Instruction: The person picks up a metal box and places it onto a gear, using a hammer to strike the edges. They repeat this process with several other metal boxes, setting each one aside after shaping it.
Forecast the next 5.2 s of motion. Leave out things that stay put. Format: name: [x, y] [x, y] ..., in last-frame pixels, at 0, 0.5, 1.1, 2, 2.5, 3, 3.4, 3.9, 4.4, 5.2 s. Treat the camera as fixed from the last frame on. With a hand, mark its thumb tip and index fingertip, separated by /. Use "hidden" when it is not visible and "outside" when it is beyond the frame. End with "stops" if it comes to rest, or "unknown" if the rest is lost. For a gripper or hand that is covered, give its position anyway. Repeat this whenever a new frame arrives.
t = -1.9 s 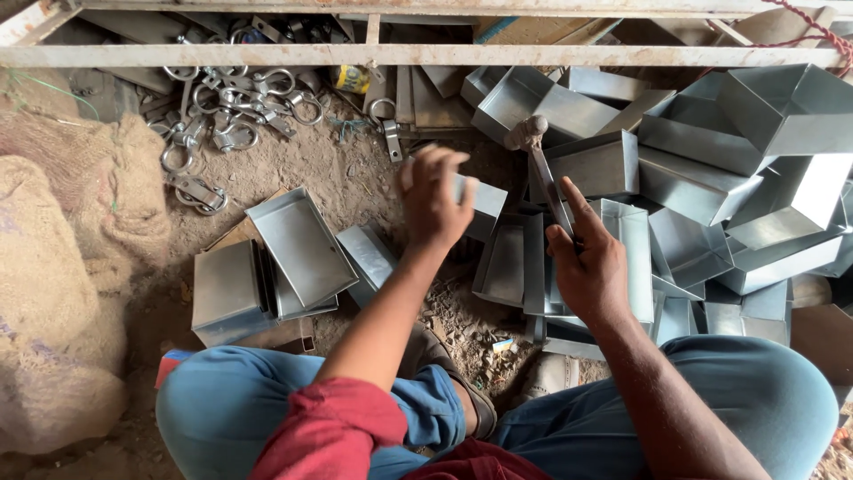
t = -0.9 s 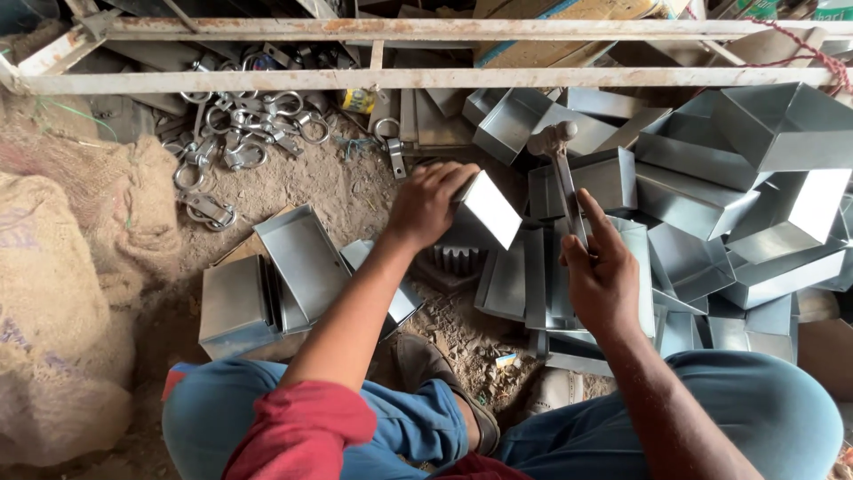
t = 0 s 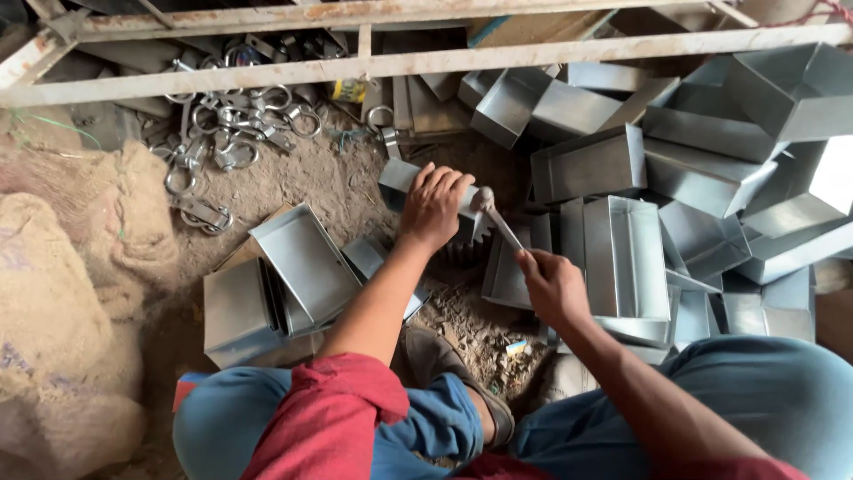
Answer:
ball-peen hammer: [507, 232] [524, 215] [575, 171] [589, 176] [565, 195] [505, 259] [495, 254] [518, 241] [578, 192] [537, 211]
open sheet-metal box: [431, 195] [435, 198] [452, 233] [486, 173] [491, 201] stops
open sheet-metal box: [307, 263] [307, 263] [307, 263] [307, 263] [307, 263] [307, 263] [307, 274] [368, 250] [460, 245] [446, 219]
left hand: [450, 194]/[466, 175] [450, 199]/[470, 179] [470, 218]/[493, 211] [488, 193]/[518, 161] [427, 281]/[420, 262] [309, 277]/[263, 267] [283, 267]/[274, 275] [333, 224]/[333, 205] [451, 235]/[481, 218] [451, 225]/[463, 197]
right hand: [524, 247]/[522, 246] [534, 248]/[536, 233] [589, 222]/[575, 196] [607, 230]/[597, 203] [577, 248]/[572, 218] [505, 286]/[511, 275] [496, 284]/[503, 268] [515, 263]/[517, 258] [561, 234]/[556, 234] [534, 251]/[530, 251]

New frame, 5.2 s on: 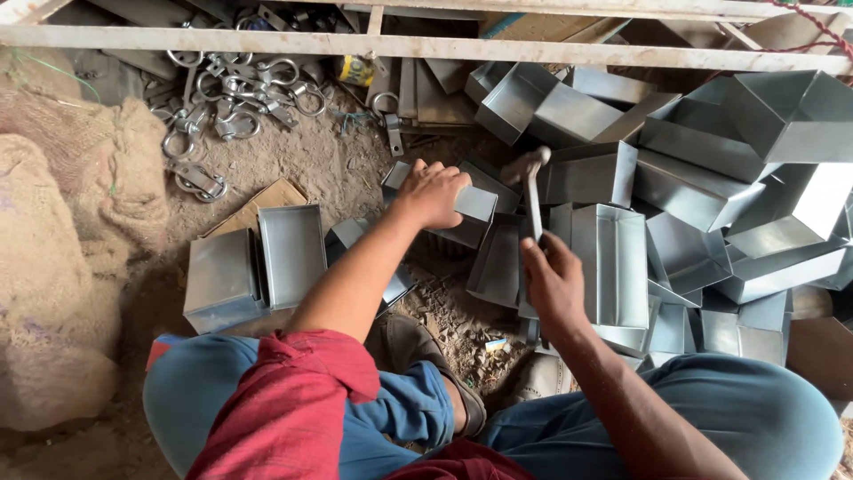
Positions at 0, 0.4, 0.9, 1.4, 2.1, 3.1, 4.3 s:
ball-peen hammer: [533, 203] [563, 184] [541, 200] [564, 191] [534, 189] [521, 216] [483, 243]
open sheet-metal box: [443, 204] [441, 204] [442, 212] [460, 211] [465, 188] [466, 273] [447, 189]
left hand: [447, 213]/[461, 186] [446, 207]/[459, 188] [454, 210]/[459, 190] [444, 177]/[444, 163] [437, 178]/[430, 167] [436, 240]/[388, 230] [413, 185]/[418, 197]
right hand: [526, 242]/[523, 243] [549, 236]/[540, 228] [537, 241]/[534, 231] [552, 237]/[550, 222] [531, 238]/[548, 205] [498, 269]/[504, 265] [505, 273]/[499, 236]

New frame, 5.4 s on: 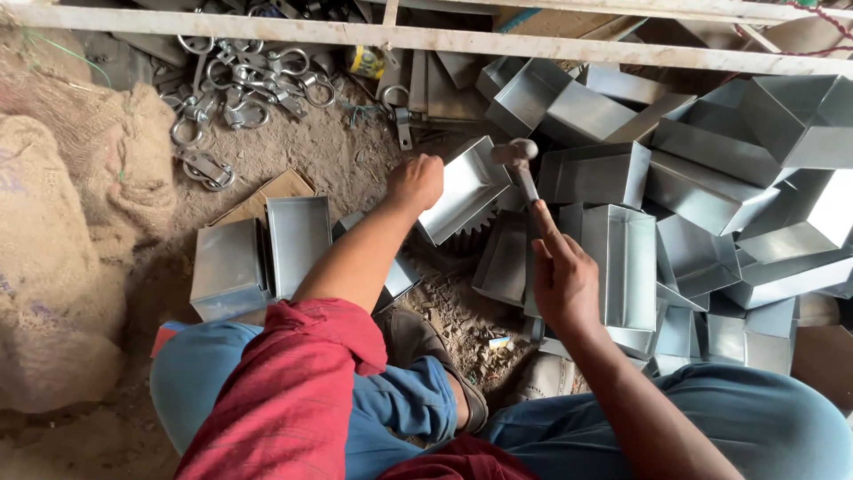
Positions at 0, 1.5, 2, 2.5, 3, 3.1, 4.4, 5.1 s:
ball-peen hammer: [529, 189] [542, 190] [552, 175] [539, 165] [658, 195] [651, 203] [596, 157] [624, 152]
open sheet-metal box: [461, 189] [477, 220] [491, 260] [475, 168] [490, 177] [492, 178] [493, 182] [480, 187]
left hand: [426, 175]/[428, 187] [465, 236]/[488, 244] [480, 249]/[495, 207] [449, 169]/[445, 170] [454, 181]/[447, 167] [456, 184]/[450, 172] [459, 185]/[451, 160] [450, 180]/[448, 160]
right hand: [537, 252]/[533, 218] [502, 255]/[519, 240] [510, 262]/[544, 231] [540, 230]/[548, 184] [622, 245]/[605, 220] [589, 242]/[576, 213] [601, 219]/[617, 174] [611, 214]/[624, 174]

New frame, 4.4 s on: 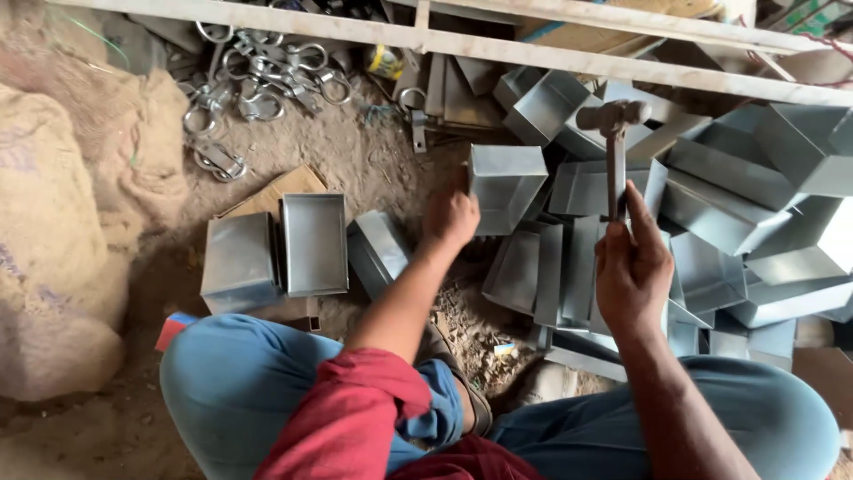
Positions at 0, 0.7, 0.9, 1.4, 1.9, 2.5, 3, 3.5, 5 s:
ball-peen hammer: [616, 167] [643, 164] [595, 183] [679, 226] [602, 211] [582, 209] [588, 209] [532, 238] [534, 225]
open sheet-metal box: [505, 188] [492, 193] [492, 192] [459, 188] [462, 189] [461, 196] [460, 187] [459, 188] [453, 189]
left hand: [472, 189]/[466, 165] [463, 184]/[461, 165] [461, 181]/[467, 159] [455, 191]/[483, 181] [462, 185]/[485, 182] [469, 186]/[486, 182] [466, 184]/[486, 180] [461, 183]/[485, 176] [459, 186]/[477, 179]
right hand: [618, 226]/[634, 183] [628, 222]/[641, 184] [601, 229]/[604, 201] [643, 255]/[611, 247] [580, 238]/[570, 265] [584, 237]/[576, 264] [577, 244]/[569, 267] [548, 259]/[552, 285] [550, 249]/[558, 271]

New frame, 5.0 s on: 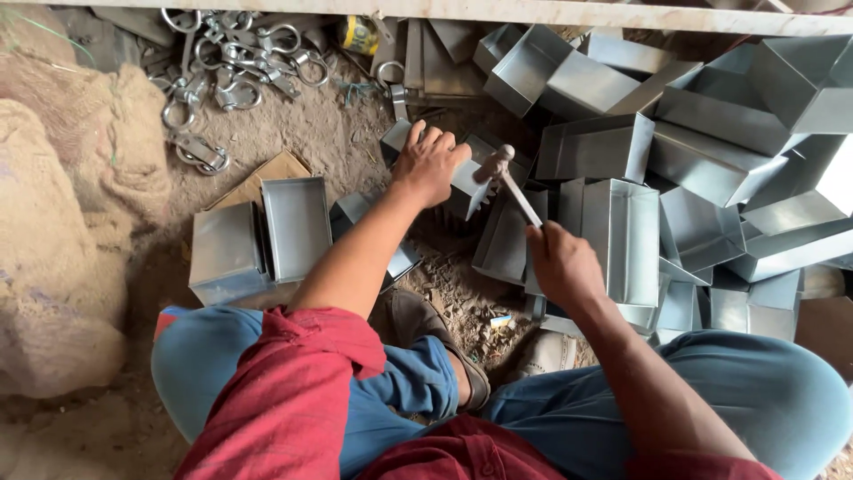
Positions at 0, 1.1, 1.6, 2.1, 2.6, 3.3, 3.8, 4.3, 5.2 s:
ball-peen hammer: [518, 199] [501, 178] [536, 167] [561, 182] [529, 216] [501, 226] [502, 205] [505, 212] [538, 181]
open sheet-metal box: [437, 168] [472, 249] [475, 223] [452, 168] [469, 173] [477, 190] [482, 182] [485, 183] [424, 233]
left hand: [443, 164]/[462, 156] [473, 218]/[491, 205] [415, 197]/[408, 183] [453, 121]/[450, 91] [515, 142]/[499, 125] [531, 158]/[512, 135] [528, 171]/[510, 144] [532, 170]/[512, 142] [339, 200]/[369, 189]
right hand: [536, 223]/[546, 245] [492, 256]/[523, 190] [526, 232]/[543, 197] [551, 220]/[569, 193] [537, 254]/[536, 246] [517, 265]/[511, 224] [520, 267]/[512, 221] [516, 262]/[510, 218] [507, 249]/[527, 201]

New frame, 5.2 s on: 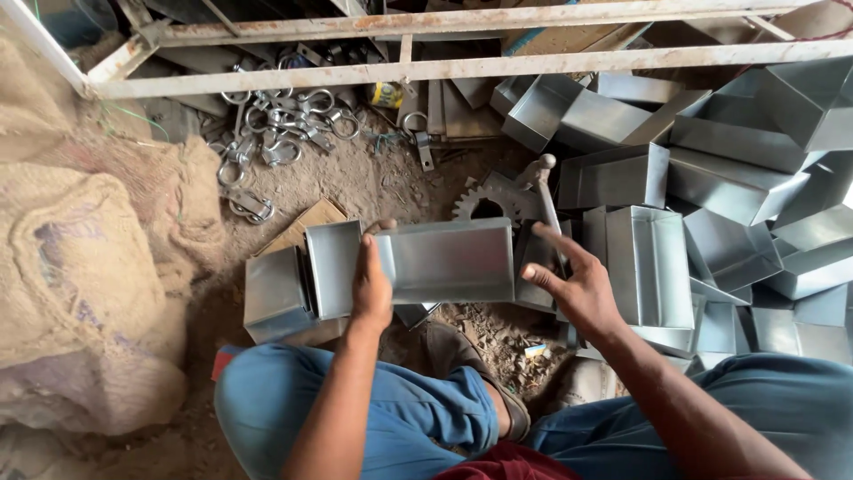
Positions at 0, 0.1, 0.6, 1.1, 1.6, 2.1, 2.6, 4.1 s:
ball-peen hammer: [548, 207] [538, 208] [534, 209] [519, 228] [503, 234] [533, 225] [524, 203] [560, 201]
open sheet-metal box: [444, 263] [447, 262] [454, 266] [453, 216] [474, 220] [459, 216] [466, 266] [456, 205]
left hand: [363, 237]/[389, 224] [367, 235]/[395, 224] [373, 232]/[403, 223] [477, 158]/[456, 157] [514, 169]/[490, 158] [468, 168]/[456, 165] [384, 232]/[413, 219] [469, 210]/[494, 192]
right hand: [523, 273]/[540, 225] [516, 283]/[531, 234] [506, 267]/[527, 235] [529, 264]/[531, 225] [523, 271]/[512, 238] [537, 263]/[552, 225] [524, 267]/[532, 218] [564, 250]/[569, 208]

